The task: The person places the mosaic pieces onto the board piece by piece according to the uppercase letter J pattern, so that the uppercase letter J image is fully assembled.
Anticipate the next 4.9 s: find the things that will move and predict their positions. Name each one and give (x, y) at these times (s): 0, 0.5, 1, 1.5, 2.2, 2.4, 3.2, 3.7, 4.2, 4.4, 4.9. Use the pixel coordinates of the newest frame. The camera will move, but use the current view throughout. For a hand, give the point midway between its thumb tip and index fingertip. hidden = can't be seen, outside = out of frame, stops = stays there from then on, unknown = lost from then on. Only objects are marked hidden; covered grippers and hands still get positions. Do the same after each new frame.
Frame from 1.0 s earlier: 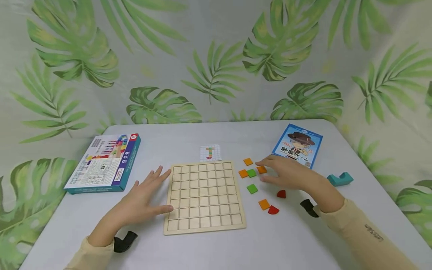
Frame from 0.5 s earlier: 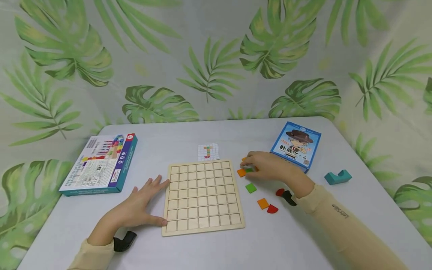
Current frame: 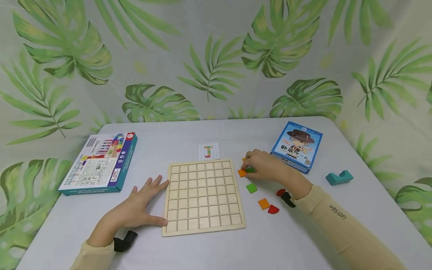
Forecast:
orange square tile: (242, 173) (241, 172) (233, 169) (204, 170) (193, 174) stops
right hand: (246, 174) (246, 174) (237, 169) (210, 171) (199, 175) (199, 175) (198, 176) (199, 174) (215, 163) (225, 161) (247, 159)

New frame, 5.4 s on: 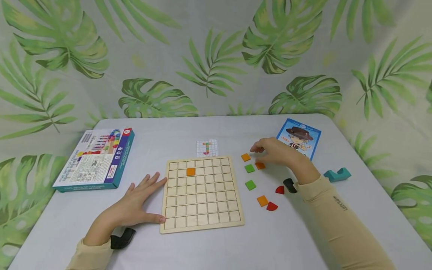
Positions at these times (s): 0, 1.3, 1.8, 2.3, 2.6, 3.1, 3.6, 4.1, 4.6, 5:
orange square tile: (246, 157) (245, 157) (238, 157) (220, 164) (212, 170) (210, 171) stops
right hand: (255, 156) (248, 157) (241, 158) (223, 165) (215, 169) (213, 170) (212, 171) (212, 171) (215, 166) (234, 159)

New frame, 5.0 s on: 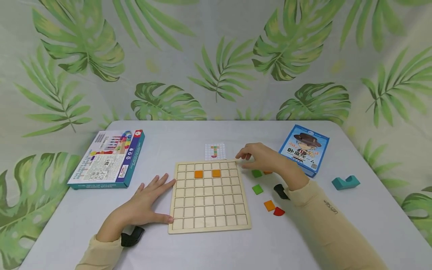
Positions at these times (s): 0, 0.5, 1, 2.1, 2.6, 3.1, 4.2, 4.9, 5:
green square tile: (257, 173) (257, 173) (256, 173) (252, 168) (239, 165) (226, 166) (208, 173) stops
right hand: (242, 162) (255, 168) (259, 172) (255, 169) (241, 166) (228, 168) (211, 173) stops

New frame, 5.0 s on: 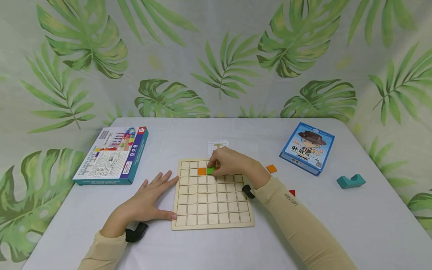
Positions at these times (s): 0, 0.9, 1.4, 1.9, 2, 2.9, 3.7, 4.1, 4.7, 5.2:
orange square tile: (271, 169) (271, 169) (271, 169) (271, 169) (271, 169) (272, 170) (253, 167) (241, 168) (225, 171) (216, 176)
right hand: (213, 171) (223, 166) (247, 158) (266, 162) (268, 164) (272, 170) (254, 168) (242, 169) (227, 172) (218, 177)

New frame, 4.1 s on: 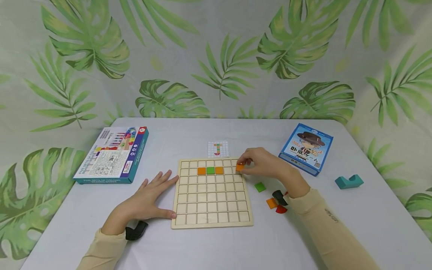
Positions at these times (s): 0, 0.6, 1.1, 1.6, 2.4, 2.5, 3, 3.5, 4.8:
orange square tile: (240, 168) (225, 171) (216, 176) (212, 177) stops
right hand: (241, 168) (226, 172) (218, 177) (215, 178) (213, 181) (213, 181) (219, 177) (239, 170) (263, 187)

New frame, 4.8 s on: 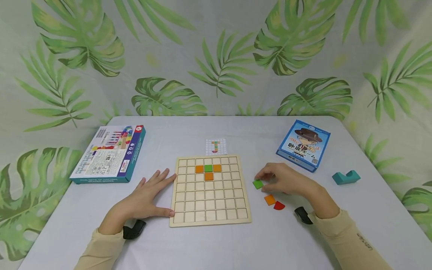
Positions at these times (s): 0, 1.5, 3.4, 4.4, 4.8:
green square tile: (258, 184) (255, 182) (208, 184) stops
right hand: (261, 185) (259, 183) (212, 185) (231, 176) (252, 177)

